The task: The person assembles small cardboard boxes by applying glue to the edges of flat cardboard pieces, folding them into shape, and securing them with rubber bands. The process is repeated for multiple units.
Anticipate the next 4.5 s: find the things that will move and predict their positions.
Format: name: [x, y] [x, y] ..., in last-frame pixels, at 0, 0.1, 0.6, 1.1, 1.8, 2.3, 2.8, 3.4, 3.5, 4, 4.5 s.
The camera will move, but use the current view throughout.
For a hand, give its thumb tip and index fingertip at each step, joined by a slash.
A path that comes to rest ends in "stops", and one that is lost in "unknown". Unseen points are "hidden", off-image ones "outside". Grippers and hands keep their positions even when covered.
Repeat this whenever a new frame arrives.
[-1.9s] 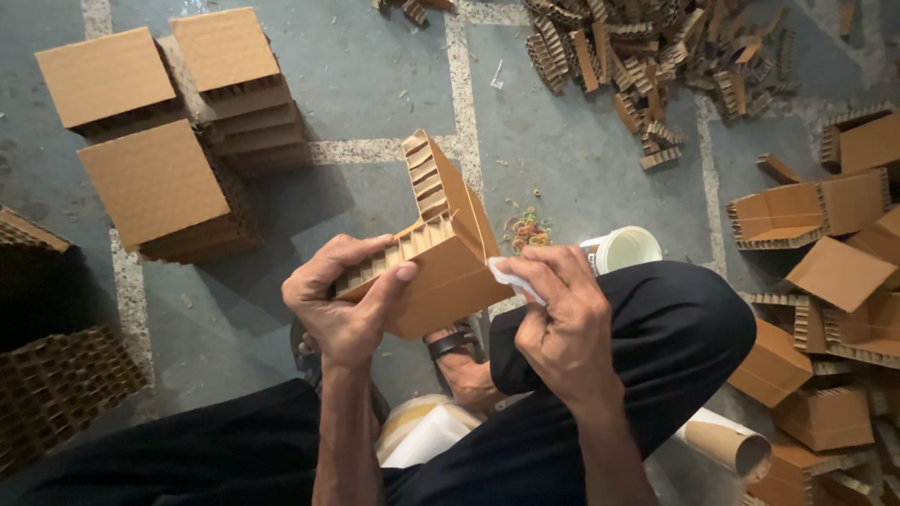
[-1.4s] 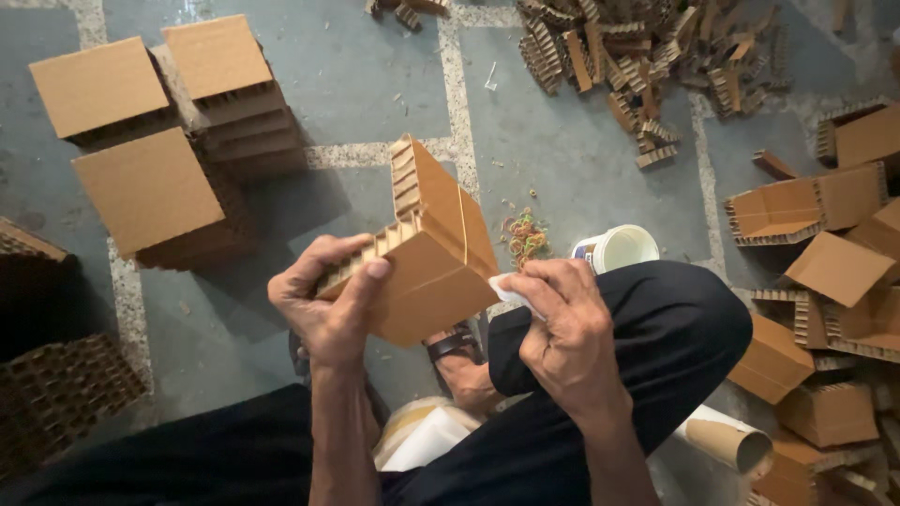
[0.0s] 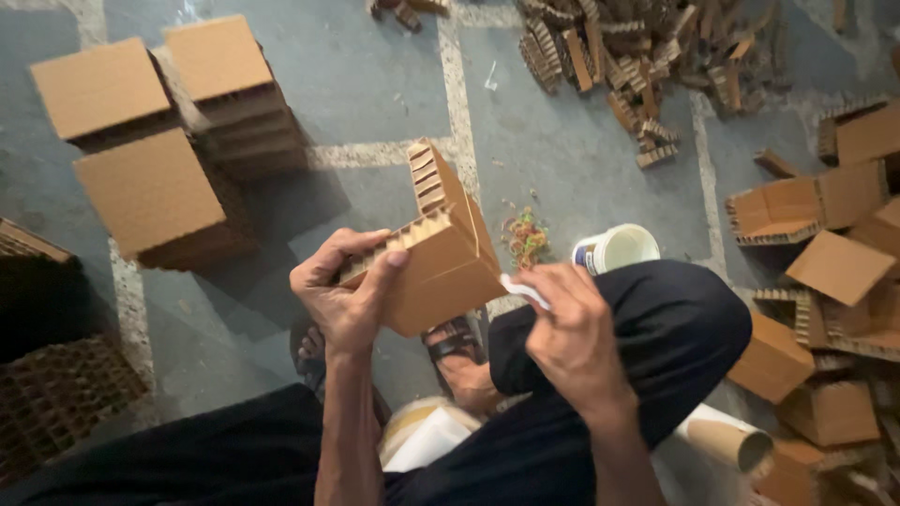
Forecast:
folded cardboard corner with rubber band: [429, 253] [439, 249] [450, 276] [450, 281] [456, 280] [454, 274] [454, 259] [450, 279] [450, 279] [448, 271] [449, 259]
small white foam pad: [523, 291] [553, 279] [503, 271] [487, 242] [514, 269] [512, 272] [513, 297] [501, 302] [501, 313] [512, 322] [546, 284]
left hand: [395, 249]/[384, 237] [382, 239]/[381, 232] [418, 257]/[417, 237] [432, 262]/[428, 246] [431, 258]/[429, 244] [420, 253]/[417, 240] [386, 246]/[397, 232] [388, 251]/[393, 236] [384, 249]/[379, 231] [377, 242]/[363, 232] [378, 240]/[359, 223]
right hand: [545, 299]/[523, 270] [562, 286]/[547, 262] [518, 280]/[491, 247] [506, 252]/[478, 216] [529, 276]/[504, 247] [533, 284]/[503, 254] [533, 319]/[512, 286] [531, 330]/[494, 295] [535, 340]/[495, 307] [541, 348]/[505, 317] [542, 283]/[549, 260]

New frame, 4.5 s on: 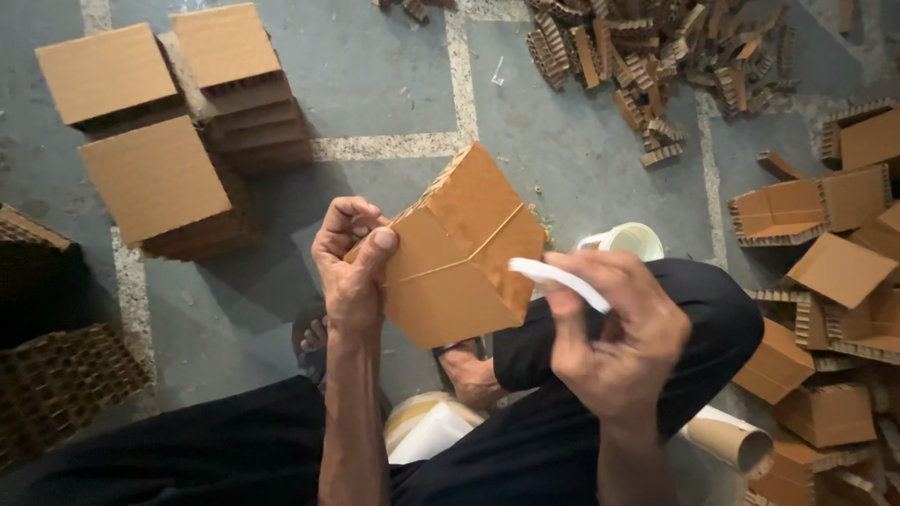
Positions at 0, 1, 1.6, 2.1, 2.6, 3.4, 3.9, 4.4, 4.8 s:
folded cardboard corner with rubber band: [457, 253] [482, 223] [458, 223] [438, 236] [434, 226] [459, 229] [469, 225] [462, 227] [466, 231]
small white foam pad: [557, 280] [583, 208] [524, 268] [536, 293] [571, 274] [571, 261] [569, 272] [568, 273] [573, 268]
left hand: [386, 232]/[368, 215] [397, 221]/[440, 208] [412, 278]/[403, 230] [430, 305]/[408, 290] [425, 297]/[379, 264] [484, 284]/[439, 270] [484, 286]/[442, 267] [483, 289]/[439, 274] [486, 289]/[445, 270]
right hand: [552, 279]/[560, 256] [584, 226]/[587, 198] [521, 280]/[526, 249] [539, 304]/[535, 280] [569, 280]/[572, 259] [572, 268]/[570, 249] [568, 277]/[567, 259] [568, 273]/[564, 258] [579, 267]/[574, 255]

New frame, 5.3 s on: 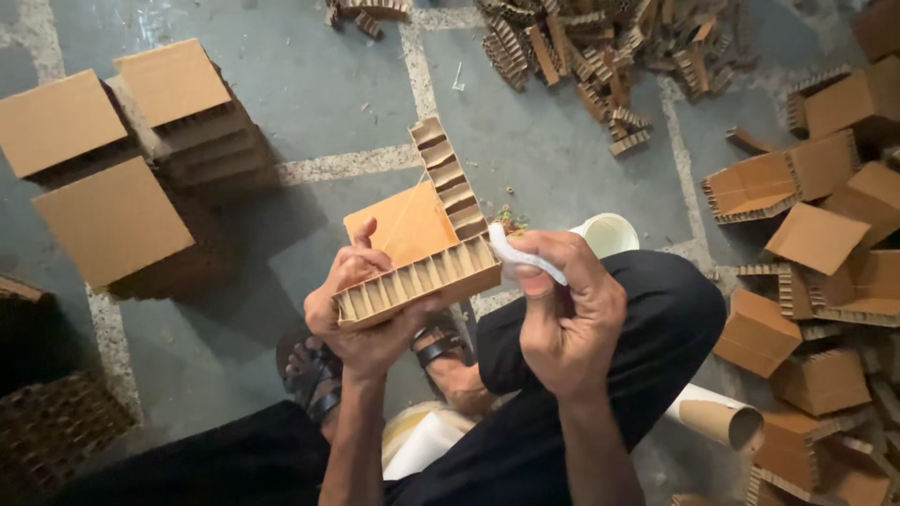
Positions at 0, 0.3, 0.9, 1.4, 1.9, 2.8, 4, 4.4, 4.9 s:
folded cardboard corner with rubber band: [419, 236] [405, 235] [395, 231] [371, 213] [371, 200] hidden hidden hidden hidden
small white foam pad: [522, 256] [506, 270] [497, 280] [490, 269] [543, 274] [703, 288] [477, 203] hidden hidden
unfolded three-panel honeycomb cardboard piece: [110, 146] [110, 146] [110, 146] [110, 146] [110, 146] [110, 146] [346, 108] [398, 200] [384, 229]
long white foam glue applicator: [570, 235] [570, 235] [570, 235] [570, 235] [570, 235] [570, 235] [570, 235] [641, 249] [744, 51]
left hand: [434, 285]/[401, 272] [418, 289]/[373, 271] [378, 290]/[355, 275] [298, 243]/[318, 217] [316, 226]/[337, 237] [135, 188]/[121, 186] [369, 174]/[333, 182] [371, 224]/[368, 242] [348, 252]/[329, 233]
right hand: [525, 258]/[521, 242] [509, 264]/[506, 249] [504, 280]/[494, 258] [499, 278]/[489, 255] [399, 287]/[445, 247] [788, 225]/[746, 190] [620, 306]/[571, 281] [615, 308]/[594, 294] [619, 256]/[630, 252]

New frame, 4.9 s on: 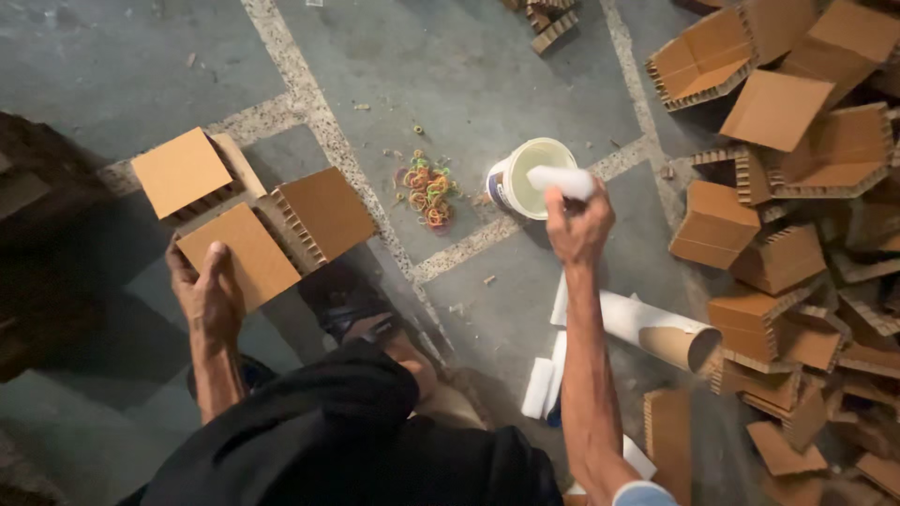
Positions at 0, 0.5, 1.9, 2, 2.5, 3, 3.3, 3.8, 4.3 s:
unfolded three-panel honeycomb cardboard piece: [253, 211] [251, 210] [266, 175] [250, 167] [240, 172] [236, 172] [239, 171] [238, 175] [231, 180]
long white foam glue applicator: [561, 181] [554, 173] [360, 175] [370, 215] [341, 163] [377, 215] [373, 205] [409, 247] [339, 181]
left hand: [218, 247]/[189, 224] [216, 241]/[176, 216] [272, 218]/[201, 173] [261, 219]/[192, 176] [249, 225]/[187, 178] [239, 222]/[182, 179] [243, 225]/[187, 177] [239, 230]/[181, 181] [255, 228]/[184, 181]
right hand: [554, 189]/[568, 179] [551, 178]/[564, 171] [358, 183]/[369, 153] [372, 220]/[382, 194] [344, 172]/[354, 143] [379, 222]/[384, 193] [379, 217]/[386, 186] [402, 255]/[412, 223] [337, 186]/[348, 154]

